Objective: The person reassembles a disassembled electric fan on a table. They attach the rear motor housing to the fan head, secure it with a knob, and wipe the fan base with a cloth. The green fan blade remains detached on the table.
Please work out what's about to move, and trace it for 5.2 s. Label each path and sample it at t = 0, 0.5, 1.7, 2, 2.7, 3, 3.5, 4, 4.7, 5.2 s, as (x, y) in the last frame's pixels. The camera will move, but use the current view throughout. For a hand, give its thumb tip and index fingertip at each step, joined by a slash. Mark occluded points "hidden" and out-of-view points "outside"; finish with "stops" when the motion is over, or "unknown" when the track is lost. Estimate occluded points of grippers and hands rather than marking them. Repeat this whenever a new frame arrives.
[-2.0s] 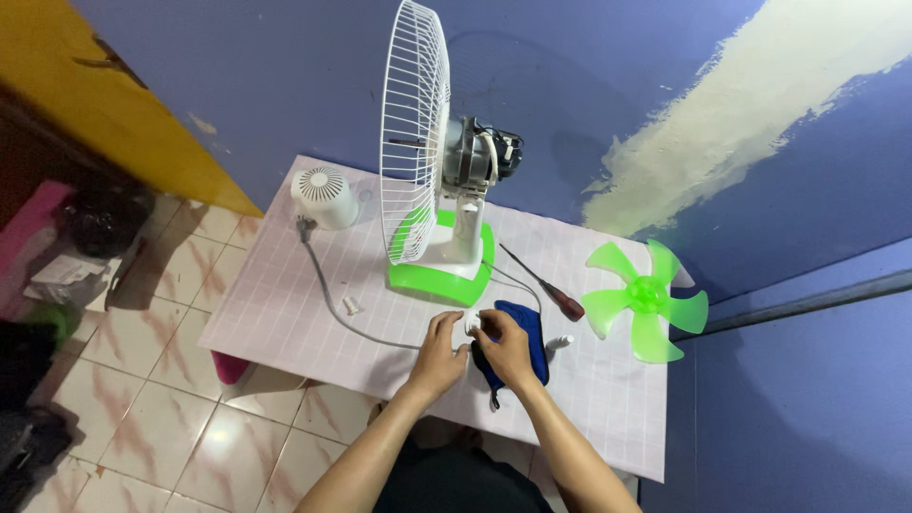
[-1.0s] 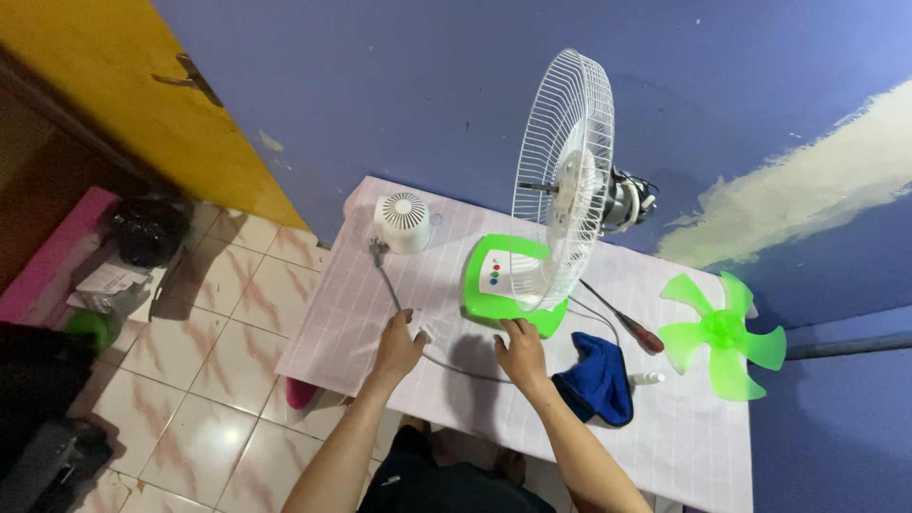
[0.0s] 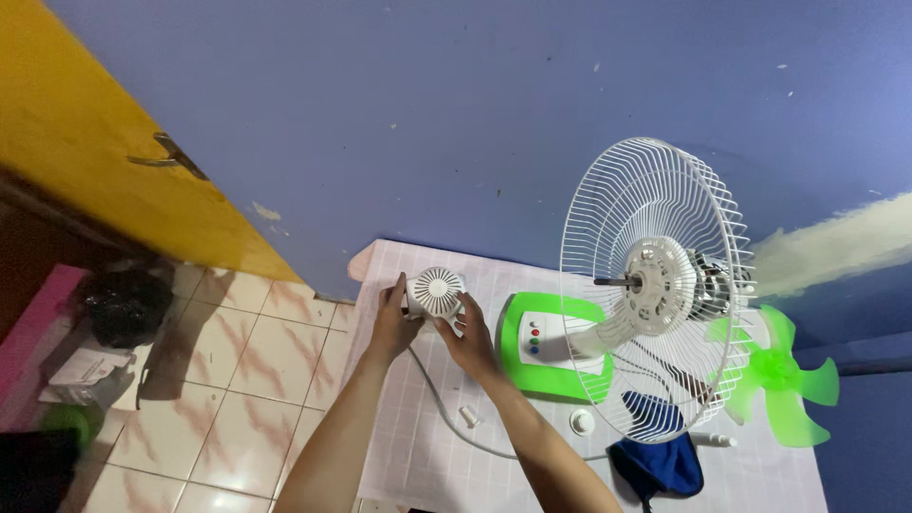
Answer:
white rear motor housing: (435, 294) (447, 354) (761, 400) (783, 385) (767, 345) (756, 307) (725, 294) (709, 290) (711, 289) (718, 291)
left hand: (424, 318)/(401, 271) (469, 405)/(454, 361) (722, 408)/(660, 389) (661, 384)/(617, 362) (641, 409)/(598, 369) (669, 404)/(618, 366) (718, 404)/(654, 349) (702, 399)/(653, 351) (686, 392)/(659, 354) (678, 391)/(659, 351)
right hand: (439, 323)/(460, 294) (482, 371)/(495, 351) (844, 476)/(804, 404) (848, 468)/(791, 394) (751, 404)/(839, 349) (755, 371)/(816, 293) (737, 351)/(771, 263) (718, 344)/(753, 255) (712, 340)/(748, 250) (703, 341)/(744, 249)

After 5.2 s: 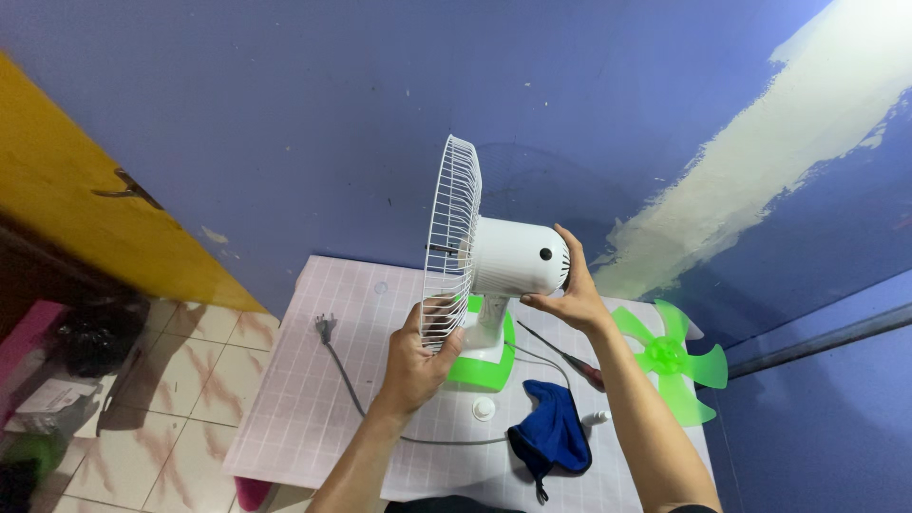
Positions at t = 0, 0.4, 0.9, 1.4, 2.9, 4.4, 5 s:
small white oscillation knob: (379, 399) (379, 399) (379, 399) (379, 399) (379, 399) (493, 389) (515, 378)
left hand: (463, 331)/(456, 303) (462, 332)/(445, 295) (463, 338)/(436, 299) (436, 375)/(393, 352) (456, 403)/(457, 404) (487, 396)/(492, 381) (511, 387)/(507, 368)
right hand: (523, 303)/(556, 226) (520, 305)/(559, 228) (523, 305)/(567, 228) (545, 331)/(592, 269) (521, 406)/(521, 390) (495, 396)/(499, 385) (521, 380)/(521, 367)

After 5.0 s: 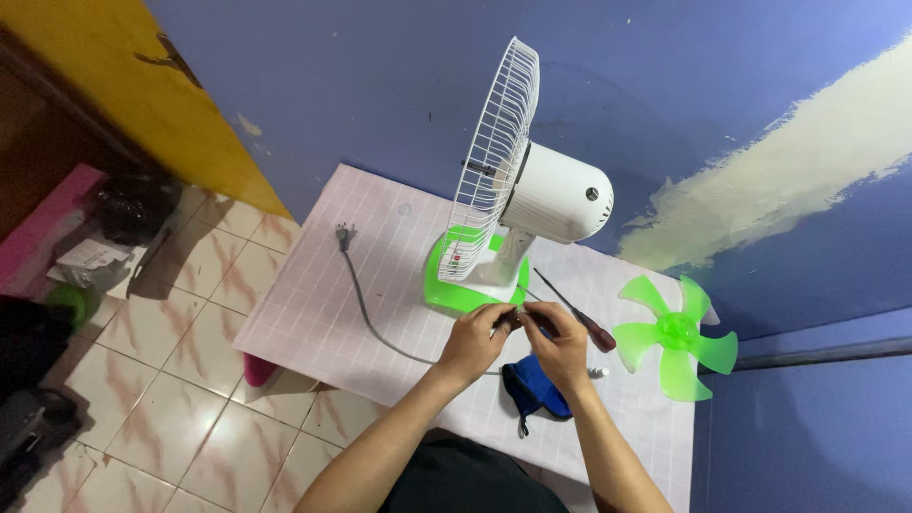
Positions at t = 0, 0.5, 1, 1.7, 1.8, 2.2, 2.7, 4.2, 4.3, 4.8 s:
white and green table fan: (487, 211) (487, 211) (481, 213) (481, 199) (480, 197) (479, 188) (479, 188) (485, 202) (484, 201) (497, 204)
small white oscillation knob: (519, 315) (616, 219) (605, 196) (607, 177) (608, 178) (601, 181) (602, 179) (587, 189) stops
left hand: (513, 321)/(512, 303) (568, 257)/(567, 221) (590, 251)/(569, 189) (583, 235)/(564, 186) (583, 236)/(564, 185) (590, 236)/(563, 177) (585, 234)/(561, 177) (576, 244)/(562, 187) (576, 250)/(566, 196) (520, 283)/(494, 258)
right hand: (524, 318)/(526, 306) (623, 226)/(633, 213) (610, 201)/(616, 194) (602, 201)/(614, 190) (601, 202)/(613, 192) (591, 210)/(601, 202) (588, 206)/(598, 195) (610, 234)/(614, 217) (609, 249)/(615, 231) (558, 269)/(617, 216)

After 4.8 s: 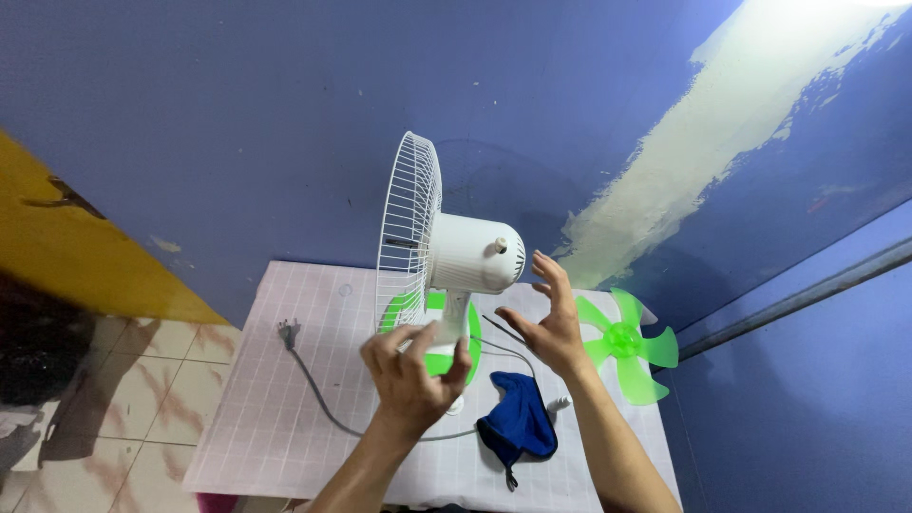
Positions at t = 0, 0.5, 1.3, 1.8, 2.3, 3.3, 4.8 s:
white rear motor housing: (476, 254) (474, 259) (468, 256) (468, 258) (469, 259) (455, 236) (455, 236)
left hand: (462, 341)/(430, 325) (431, 282)/(390, 263) (424, 285)/(393, 277) (423, 286)/(390, 283) (423, 286)/(390, 286) (324, 304)/(344, 294) (381, 303)/(388, 300)
right hand: (498, 315)/(535, 257) (448, 316)/(463, 221) (450, 300)/(458, 224) (452, 301)/(457, 224) (450, 302)/(457, 225) (491, 301)/(505, 292) (438, 294)/(460, 287)

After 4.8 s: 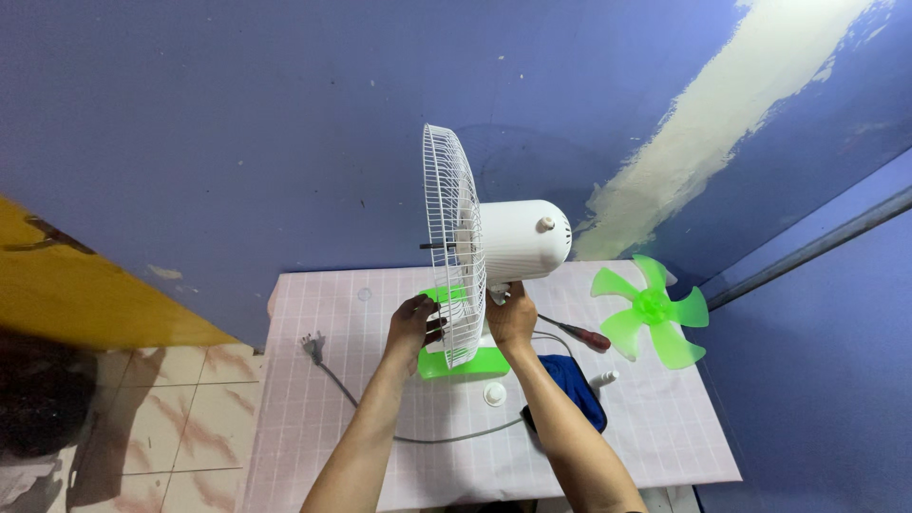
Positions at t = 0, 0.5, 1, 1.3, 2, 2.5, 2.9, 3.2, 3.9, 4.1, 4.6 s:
white and green table fan: (465, 278) (465, 279) (474, 283) (468, 287) (466, 274) (462, 280) (453, 291) (449, 292) (456, 293) (456, 294) (465, 293)
blue cloth: (570, 392) (570, 392) (570, 392) (570, 392) (570, 392) (570, 392) (535, 354) (537, 377) (525, 397) (518, 372) (512, 332)
left hand: (427, 301)/(430, 297) (440, 309)/(433, 296) (459, 326)/(446, 309) (467, 331)/(450, 322) (487, 314)/(465, 313) (487, 324)/(464, 322) (436, 369)/(399, 361) (420, 372)/(405, 360) (414, 369)/(404, 350) (416, 371)/(406, 355) (418, 370)/(407, 358)
right hand: (484, 284)/(505, 274) (486, 283)/(500, 268) (488, 288)/(491, 275) (481, 283)/(481, 270) (470, 265)/(467, 254) (490, 276)/(492, 265) (522, 364)/(533, 324) (532, 386)/(541, 358) (505, 376)/(502, 354) (506, 334)/(516, 323) (470, 317)/(466, 300)

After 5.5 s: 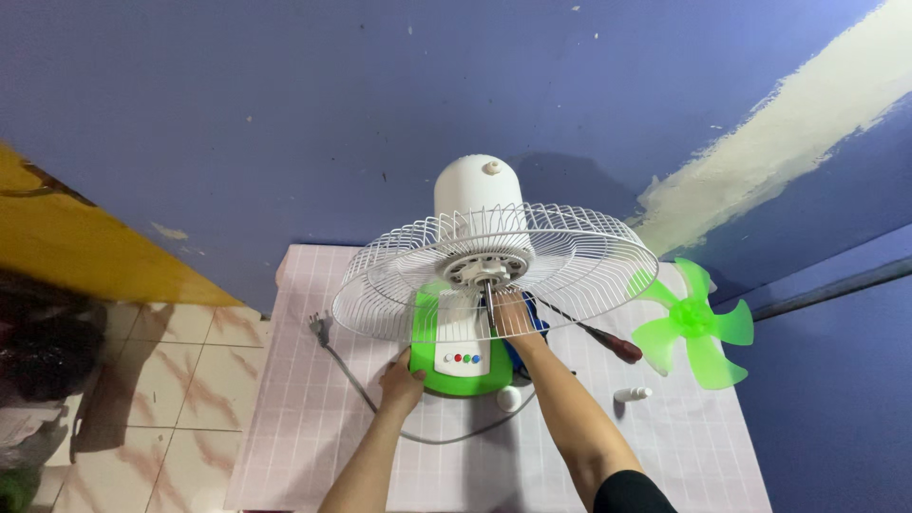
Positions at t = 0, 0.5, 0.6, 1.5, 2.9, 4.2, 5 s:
blue cloth: (529, 328) (528, 330) (533, 330) (547, 393) (461, 406) (450, 420) (412, 429)
left hand: (425, 369)/(415, 343) (422, 369)/(411, 344) (423, 369)/(413, 344) (422, 370)/(413, 345) (413, 368)/(406, 344) (416, 373)/(408, 348) (405, 375)/(396, 362)
right hand: (487, 295)/(483, 285) (493, 303)/(488, 288) (495, 311)/(490, 294) (556, 369)/(538, 350) (467, 394)/(457, 368) (453, 405)/(458, 377) (431, 400)/(423, 384)

